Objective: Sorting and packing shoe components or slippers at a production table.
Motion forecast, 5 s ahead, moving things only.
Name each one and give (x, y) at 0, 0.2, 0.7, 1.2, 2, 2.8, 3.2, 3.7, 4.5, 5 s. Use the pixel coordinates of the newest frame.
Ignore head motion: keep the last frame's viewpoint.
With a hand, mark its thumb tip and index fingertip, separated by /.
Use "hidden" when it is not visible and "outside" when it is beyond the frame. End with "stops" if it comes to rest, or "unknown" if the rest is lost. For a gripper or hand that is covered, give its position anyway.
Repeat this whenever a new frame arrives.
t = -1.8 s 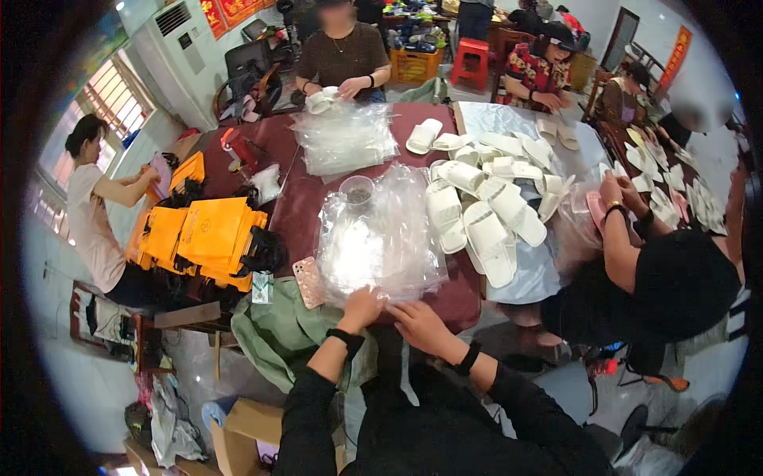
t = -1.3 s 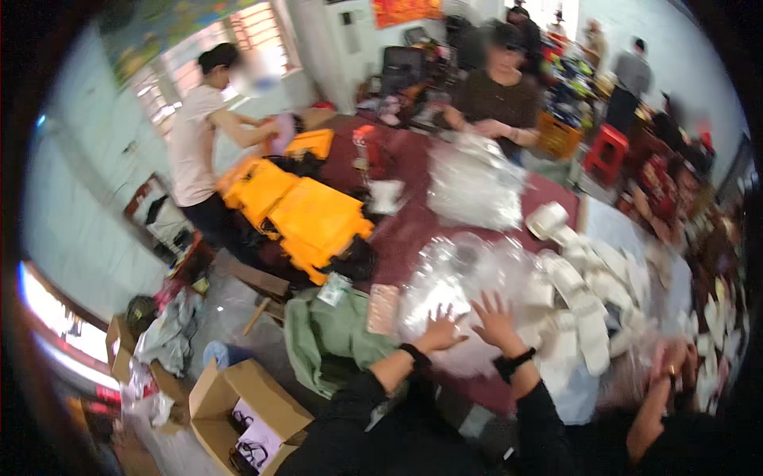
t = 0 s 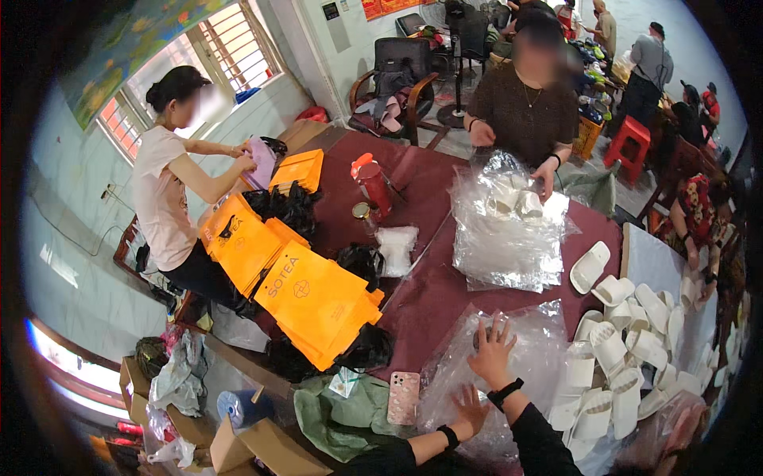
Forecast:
clear plastic cup: (489, 337) (495, 341) (517, 328) (526, 328) (494, 322) stops
pair of white slippers: (609, 411) (609, 411) (609, 411) (609, 411) (609, 411) (591, 419) (589, 413) (591, 414) (532, 420) (519, 407)
left hand: (489, 407)/(482, 393) (484, 407)/(476, 391) (477, 419)/(486, 394) (479, 414)/(484, 389) (476, 425)/(479, 397) (462, 441)/(479, 414) (452, 437)/(463, 412) (460, 441)/(476, 418) (489, 435)/(509, 415) (442, 430)/(466, 415)
right hand: (474, 355)/(482, 321) (480, 358)/(491, 323) (502, 341)/(533, 310) (512, 345)/(546, 315) (472, 348)/(490, 316) (598, 410)/(612, 414) (588, 415)/(603, 427) (593, 414)/(596, 405) (530, 414)/(538, 404) (506, 413)/(515, 409)

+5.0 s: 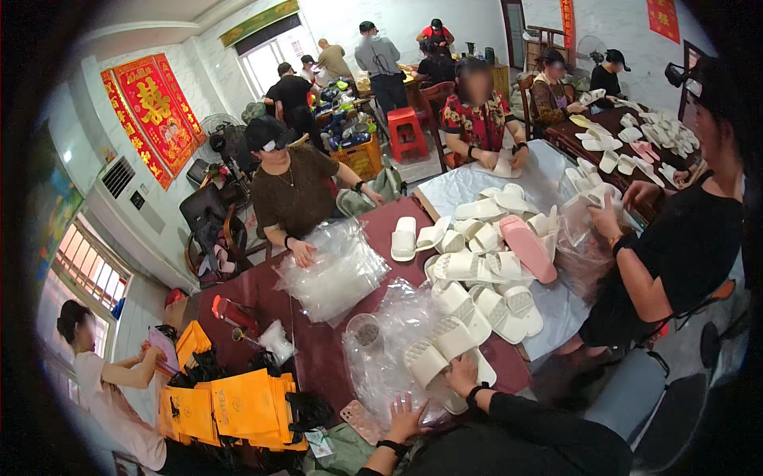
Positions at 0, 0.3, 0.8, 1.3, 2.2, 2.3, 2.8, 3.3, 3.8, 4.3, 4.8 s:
pair of white slippers: (448, 359) (447, 359) (468, 395) (450, 412) (454, 377) (454, 375) (456, 379) (447, 368) (441, 367) (437, 366) (440, 372)
clear plastic bag: hidden hidden hidden (401, 356) (405, 345) (407, 344) (412, 346) (414, 343) (416, 342) (417, 344) (424, 345)
left hand: (428, 424)/(427, 400) (423, 420)/(427, 399) (420, 410)/(421, 401) (404, 387)/(405, 381) (423, 382)/(414, 364) (429, 380)/(420, 361) (424, 395)/(423, 372) (425, 396)/(421, 373) (418, 403)/(403, 386) (420, 407)/(408, 378) (423, 414)/(414, 386)
right hand: (448, 372)/(453, 363) (450, 364)/(453, 360) (474, 388)/(466, 389) (459, 408)/(450, 410) (458, 391)/(457, 386) (458, 388)/(456, 382) (456, 375)/(456, 371) (454, 374)/(454, 368) (449, 374)/(451, 369) (454, 370)/(457, 366) (454, 395)/(448, 384)

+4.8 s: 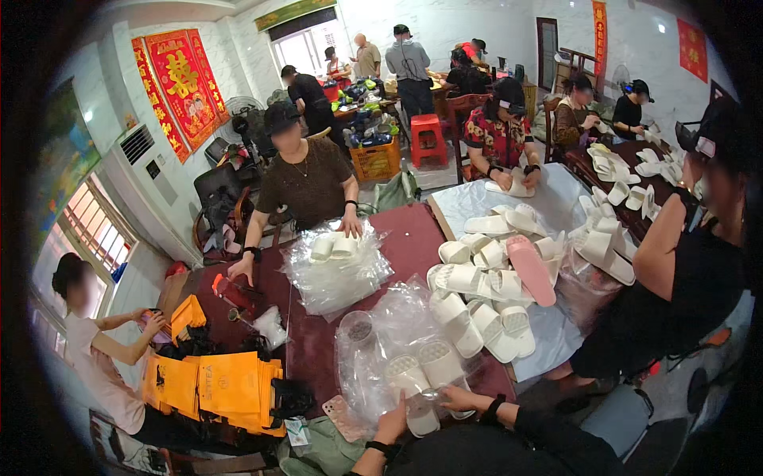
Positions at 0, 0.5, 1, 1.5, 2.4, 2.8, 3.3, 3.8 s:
left hand: (404, 419)/(400, 390) (457, 410)/(457, 380) (427, 386)/(440, 370) (446, 388)/(454, 381) (486, 380)/(495, 375) (499, 377)/(508, 370) (475, 384)/(487, 375) (300, 363)/(328, 366)
right hand: (438, 404)/(433, 392) (386, 362)/(386, 362) (352, 405)/(341, 397) (382, 434)/(364, 430) (556, 274)/(554, 288) (559, 306)/(558, 302) (497, 324)/(464, 339) (367, 420)/(352, 415)

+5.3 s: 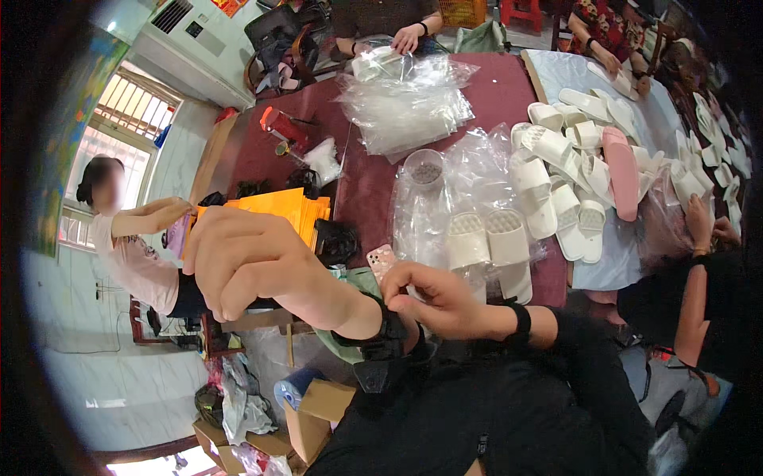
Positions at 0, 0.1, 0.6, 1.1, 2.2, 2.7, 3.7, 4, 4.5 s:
pair of white slippers: (489, 248) (489, 248) (489, 248) (509, 252) (565, 235) (640, 254) (584, 332) (543, 351) (503, 365)
clear plastic bag: (483, 215) (483, 215) (483, 215) (501, 222) (552, 220) (617, 228) (586, 320) (543, 342) (457, 379)
left hand: (196, 252)/(190, 269) (210, 240)/(204, 259) (454, 295)/(437, 269) (447, 248)/(448, 248) (441, 196)/(438, 190) (424, 196)/(420, 202) (462, 259)/(455, 261) (434, 279)/(430, 283) (406, 308)/(404, 306)
right hand: (393, 306)/(392, 299) (392, 303)/(391, 296) (525, 273)/(538, 250) (538, 237)/(542, 232) (560, 173)/(563, 188) (580, 182)/(591, 202) (504, 340)/(497, 255) (471, 343)/(468, 268) (422, 338)/(427, 301)

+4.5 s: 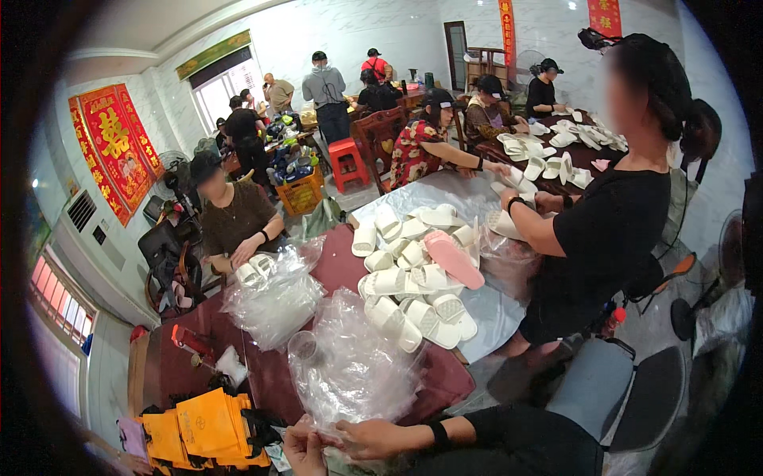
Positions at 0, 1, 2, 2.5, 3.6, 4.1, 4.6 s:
pair of white slippers: (366, 420) (361, 420) outside outside hidden hidden hidden
clear plastic bag: (337, 443) (371, 408) outside outside hidden hidden hidden
left hand: (311, 431)/(312, 433) outside/(346, 466) outside outside outside outside outside
right hand: (350, 456)/(339, 431) (401, 385)/(392, 387) outside/(338, 475) outside outside (417, 456)/(410, 456) (547, 453)/(550, 452)

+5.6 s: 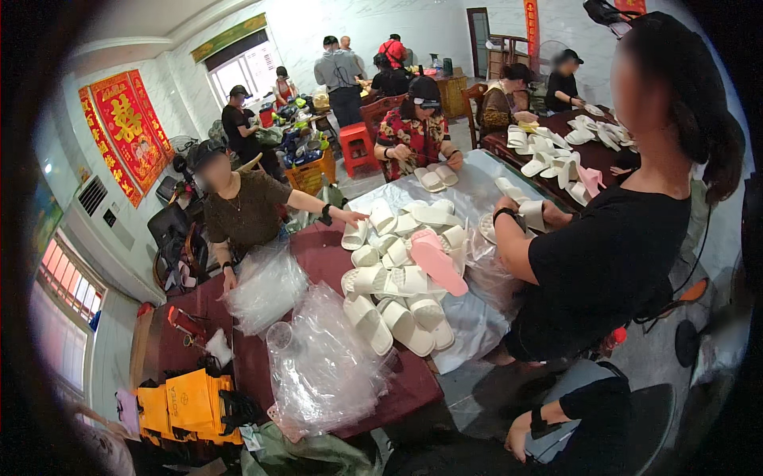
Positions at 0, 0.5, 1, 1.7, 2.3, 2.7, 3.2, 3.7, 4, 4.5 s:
left hand: outside outside/(352, 469) (307, 458)/(312, 452) (302, 433)/(309, 430) outside (320, 434)/(316, 428) (354, 409)/(344, 386) (358, 408)/(352, 395) (359, 408)/(353, 397) (366, 410)/(361, 390)
right hand: (519, 454)/(521, 456) (477, 438)/(477, 436) (396, 432)/(395, 429) (384, 425)/(381, 423) (374, 406)/(365, 402) (369, 375)/(348, 367) (363, 386)/(355, 376) (384, 341)/(394, 324) (389, 344)/(394, 325) (403, 325)/(403, 330)

